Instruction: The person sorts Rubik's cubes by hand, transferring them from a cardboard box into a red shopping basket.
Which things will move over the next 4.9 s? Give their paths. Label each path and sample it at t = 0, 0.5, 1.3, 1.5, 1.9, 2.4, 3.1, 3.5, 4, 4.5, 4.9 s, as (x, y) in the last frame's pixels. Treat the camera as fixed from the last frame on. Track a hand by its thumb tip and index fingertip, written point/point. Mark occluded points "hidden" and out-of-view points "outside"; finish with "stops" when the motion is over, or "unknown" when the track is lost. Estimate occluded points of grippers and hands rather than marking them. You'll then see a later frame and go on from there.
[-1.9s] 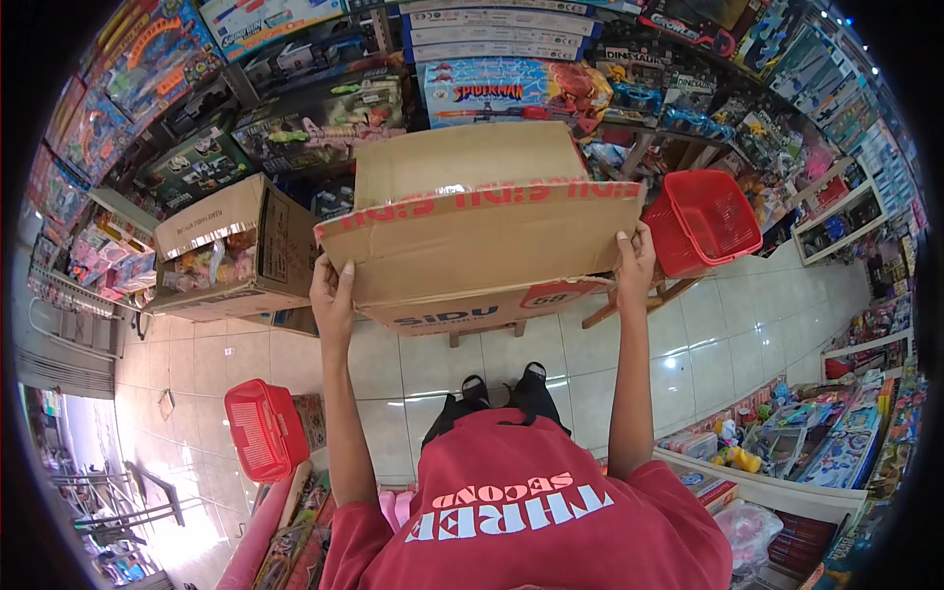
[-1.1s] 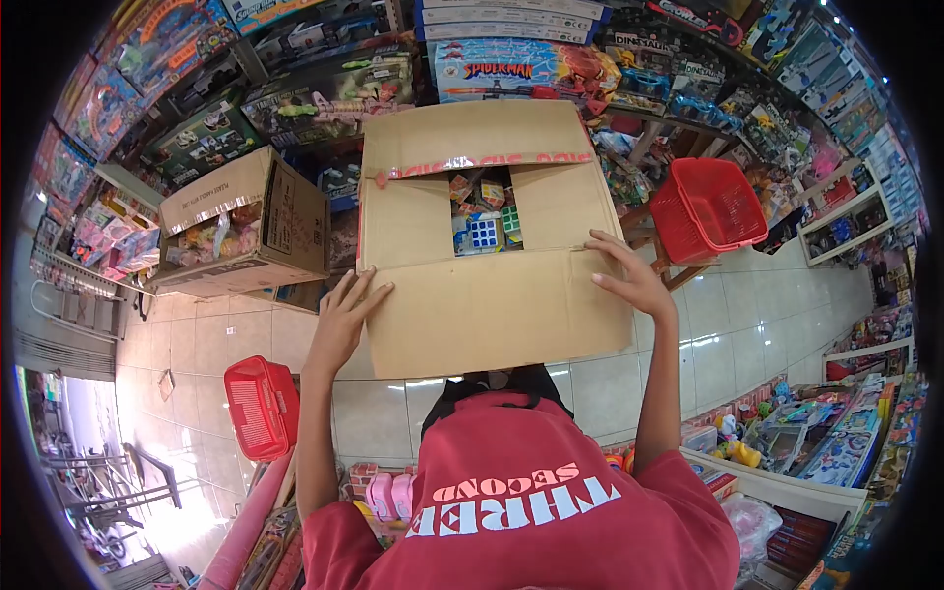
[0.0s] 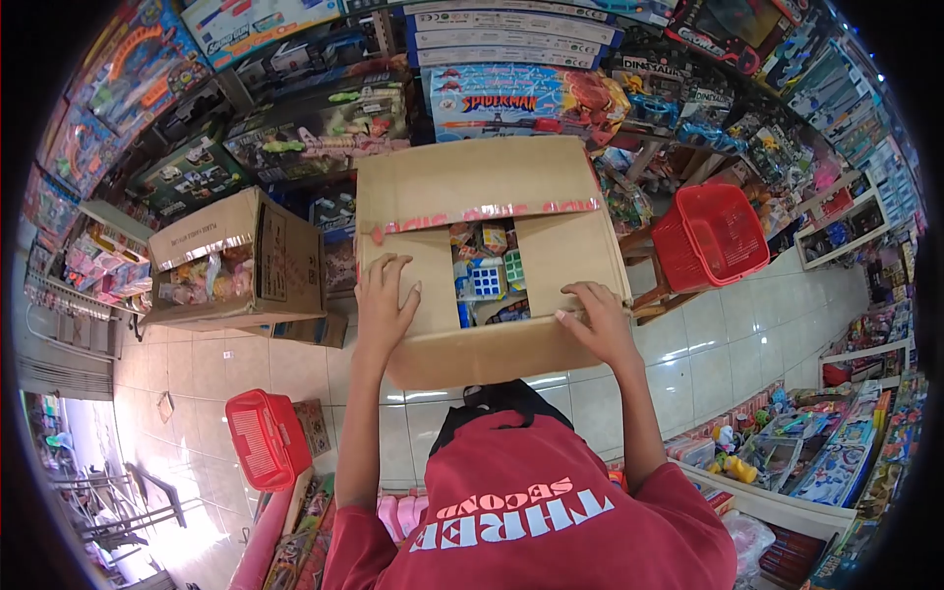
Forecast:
large cardboard box: (487, 263) (488, 237) (491, 207) (490, 215) (490, 224) (493, 218) (535, 219) (536, 229) (527, 229) (501, 239) (476, 241)
left hand: (416, 288)/(407, 259) (428, 219)/(434, 183) (435, 100)/(419, 67) (452, 132)/(435, 98) (520, 218)/(497, 195) (532, 190)/(525, 182) (642, 247)/(640, 217) (641, 248)/(636, 226) (630, 241)/(636, 227) (461, 284)/(450, 255) (391, 312)/(355, 275)
right hand: (562, 317)/(569, 292) (574, 208)/(573, 173) (570, 119)/(581, 104) (568, 148)/(585, 119) (584, 212)/(599, 176) (598, 237)/(610, 213) (721, 244)/(695, 229) (651, 261)/(646, 243) (620, 278)/(624, 239) (571, 266)/(583, 227) (430, 304)/(446, 266)

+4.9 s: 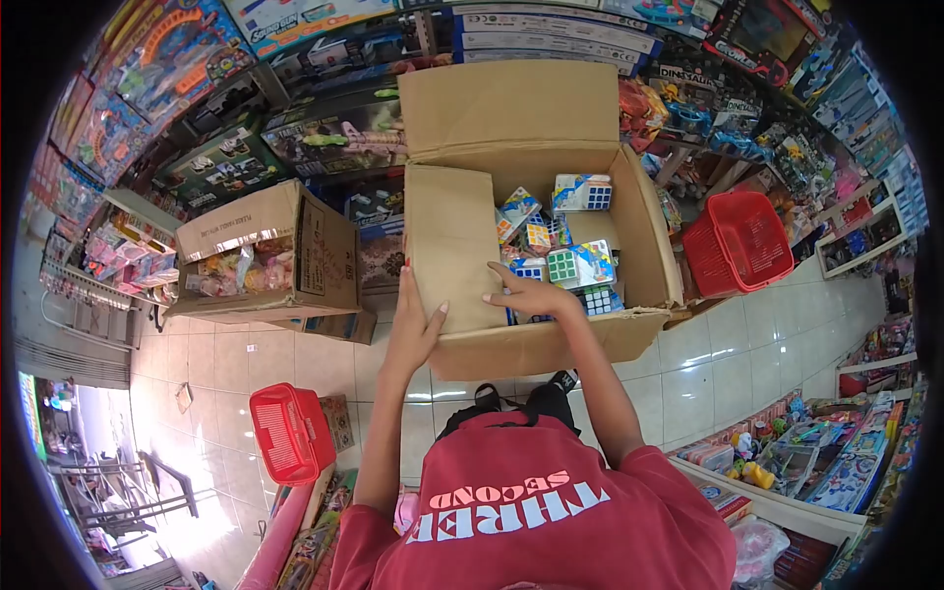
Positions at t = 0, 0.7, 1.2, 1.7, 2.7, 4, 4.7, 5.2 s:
Rubik's cube in blue and white pack: (515, 215) (515, 215) (515, 215) (515, 215) (515, 215) (512, 241) (553, 256) (536, 245)
Rubik's cube in blue and white pack: (580, 264) (580, 264) (580, 264) (580, 264) (580, 264) (578, 268) (589, 238) (572, 202)
left hand: (444, 308)/(408, 270) (371, 338)/(389, 293) (359, 330)/(327, 329) (394, 326)/(395, 312) (488, 249)/(478, 231) (517, 196)/(515, 207) (565, 218)/(564, 223) (553, 203)/(552, 204)
right hand: (483, 301)/(495, 265) (413, 313)/(399, 281) (411, 354)/(385, 311) (417, 359)/(394, 317) (540, 260)/(539, 232) (595, 259)/(593, 242) (582, 222)/(582, 215) (564, 172)/(560, 186)

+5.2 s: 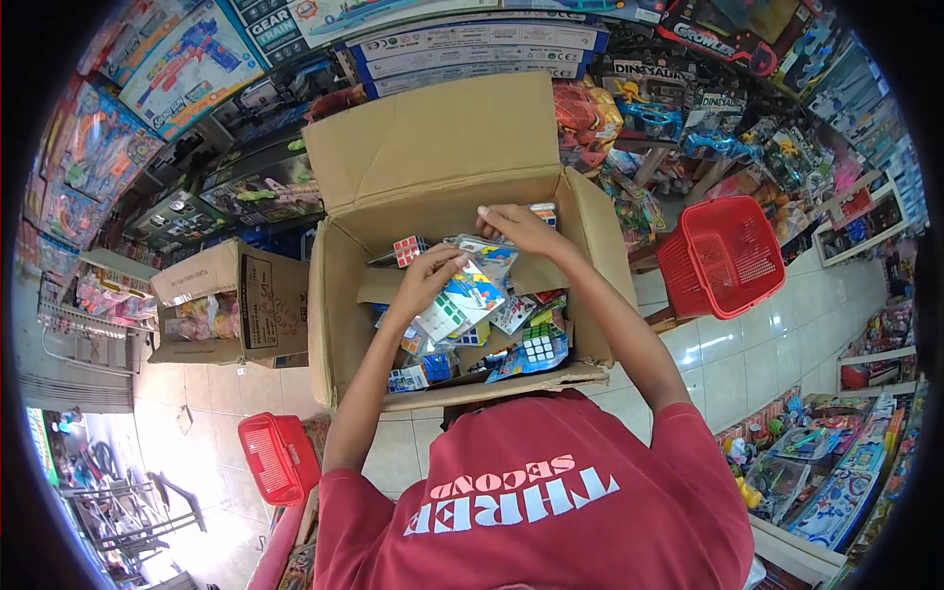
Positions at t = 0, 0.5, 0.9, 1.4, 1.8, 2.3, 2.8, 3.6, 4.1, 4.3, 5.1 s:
Rubik's cube in blue and white pack: (457, 302) (447, 293) (433, 283) (460, 326) (496, 342) (646, 363) (709, 350) (711, 252) (711, 250) (714, 247) (729, 248)
Rubik's cube in blue and white pack: (488, 257) (467, 253) (437, 224) (471, 266) (514, 279) (674, 292) (735, 300) (721, 207) (718, 206) (722, 205) (742, 244)
Rubik's cube in blue and white pack: (541, 215) (511, 232) (521, 236) (526, 313) (551, 339) (706, 348) (756, 366) (736, 265) (688, 283) (691, 288) (698, 291)
left hand: (463, 262)/(467, 259) (441, 255)/(442, 256) (405, 236)/(413, 244) (437, 275)/(449, 287) (479, 291)/(484, 301) (669, 312)/(659, 312) (734, 314)/(726, 317) (720, 211)/(718, 219) (718, 210)/(715, 218) (721, 208)/(718, 217) (734, 205)/(738, 218)
right hand: (481, 218)/(483, 231) (524, 230)/(517, 214) (536, 236)/(540, 234) (549, 292)/(534, 286) (556, 331)/(548, 316) (720, 355)/(702, 327) (786, 372)/(760, 350) (739, 276)/(733, 273) (687, 305)/(689, 280) (691, 306)/(687, 284) (745, 229)/(726, 230)

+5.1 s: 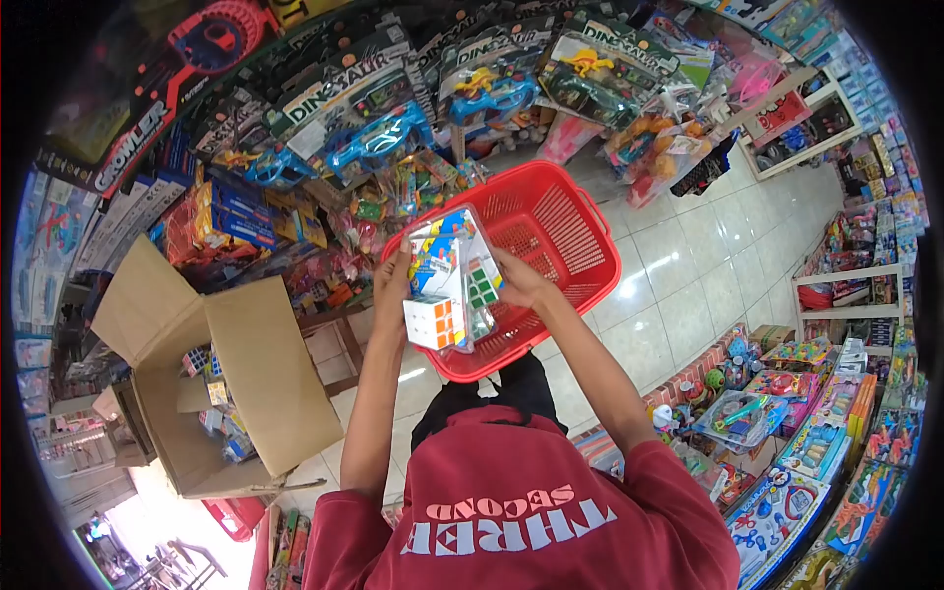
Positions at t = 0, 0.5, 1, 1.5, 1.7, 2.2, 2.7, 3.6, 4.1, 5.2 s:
Rubik's cube in blue and white pack: (437, 295) (460, 263) (458, 272) (450, 271) (452, 270) (473, 255) (540, 261) (537, 268) stops
Rubik's cube in blue and white pack: (475, 273) (498, 261) (505, 263) (498, 292) (504, 294) (514, 291) (514, 291) (514, 291) (514, 289) (505, 300)
Rubik's cube in blue and white pack: (470, 322) (472, 326) (472, 326) (472, 326) (472, 326) (472, 326) (470, 309) (465, 303) (468, 317) (468, 317)
left hand: (404, 242)/(424, 257) (425, 232)/(446, 242) (424, 237)/(438, 251) (415, 244)/(429, 252) (414, 244)/(428, 254) (434, 240)/(448, 244) (504, 315)/(486, 293) (489, 332)/(482, 296) (514, 318)/(504, 291) (466, 399)/(460, 397)
right hand: (485, 243)/(458, 250) (496, 299)/(492, 236) (525, 294)/(511, 255) (524, 315)/(498, 281) (519, 313)/(500, 290) (483, 276)/(483, 243) (541, 280)/(547, 251) (546, 294)/(539, 262) (551, 294)/(545, 268) (504, 399)/(508, 397)

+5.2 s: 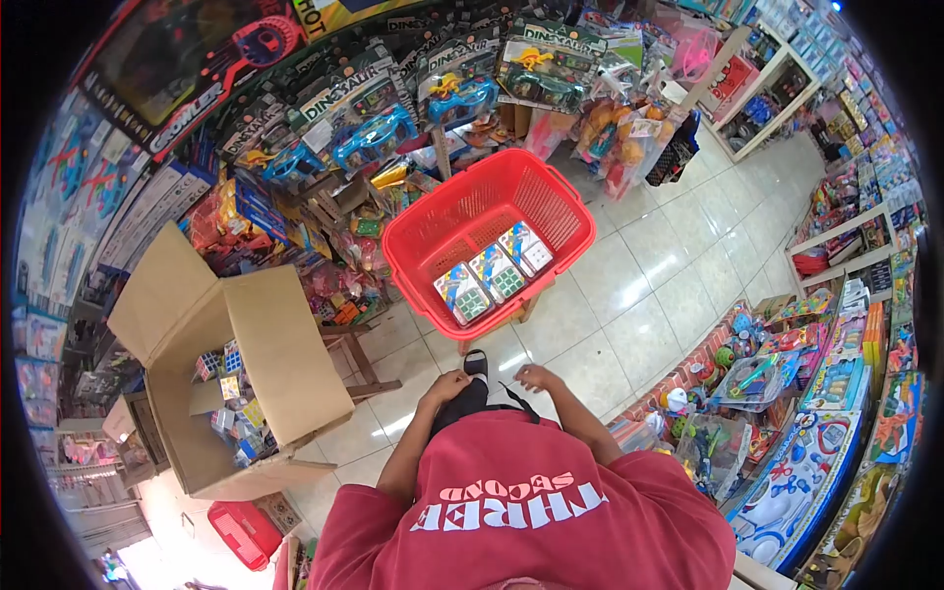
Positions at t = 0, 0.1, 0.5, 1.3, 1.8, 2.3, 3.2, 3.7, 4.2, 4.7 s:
Rubik's cube in blue and white pack: hidden hidden hidden (244, 419) (244, 419) (244, 419) (243, 422) (204, 384) (173, 401) (151, 425)
left hand: (472, 377)/(467, 379) (465, 388)/(459, 388) (451, 432)/(447, 434) (369, 480)/(373, 480) (230, 519)/(238, 514) (199, 433)/(203, 424) (222, 405)/(219, 383) (166, 383)/(193, 382) (158, 396)/(162, 392) (138, 425)/(141, 420)
right hand: (510, 378)/(514, 379) (507, 396)/(511, 395) (529, 439)/(533, 440) (417, 445)/(423, 442) (292, 520)/(300, 514) (237, 424)/(241, 408) (247, 408)/(253, 405) (207, 375)/(213, 376) (207, 400)/(209, 392) (220, 428)/(205, 423)

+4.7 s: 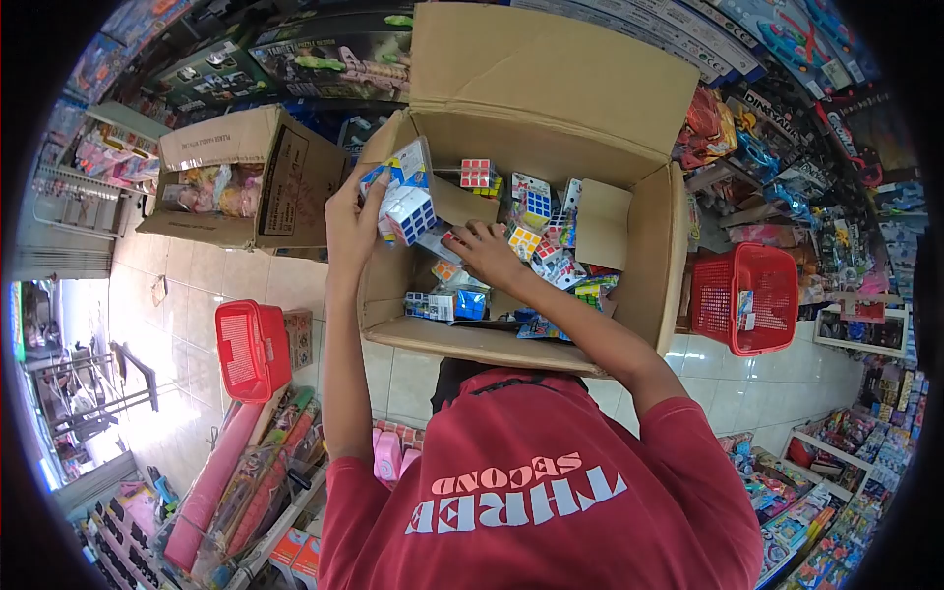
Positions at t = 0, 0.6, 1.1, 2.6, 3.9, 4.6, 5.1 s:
Rubik's cube in blue and white pack: (401, 193) (390, 210) (432, 260) (455, 263) (532, 281) (716, 384) (734, 372)
Rubik's cube in white Magic Cube pack: (441, 242) (500, 217) (506, 219) (498, 217) (587, 247) (746, 355) (757, 346)
Rubik's cube in white Magic Cube pack: (556, 261) (556, 261) hidden (548, 262) (658, 332) (752, 404) (759, 393)
left hand: (386, 176)/(385, 171) (363, 179)/(370, 176) (416, 202)/(415, 172) (466, 211)/(465, 201) (558, 241)/(557, 223) (749, 360)/(743, 346) (764, 348)/(757, 335)
right hand: (466, 262)/(451, 242) (544, 220)/(534, 213) (563, 251)/(554, 234) (543, 299)/(571, 257) (705, 342)/(706, 337) (764, 431)/(768, 415) (761, 418)/(767, 392)

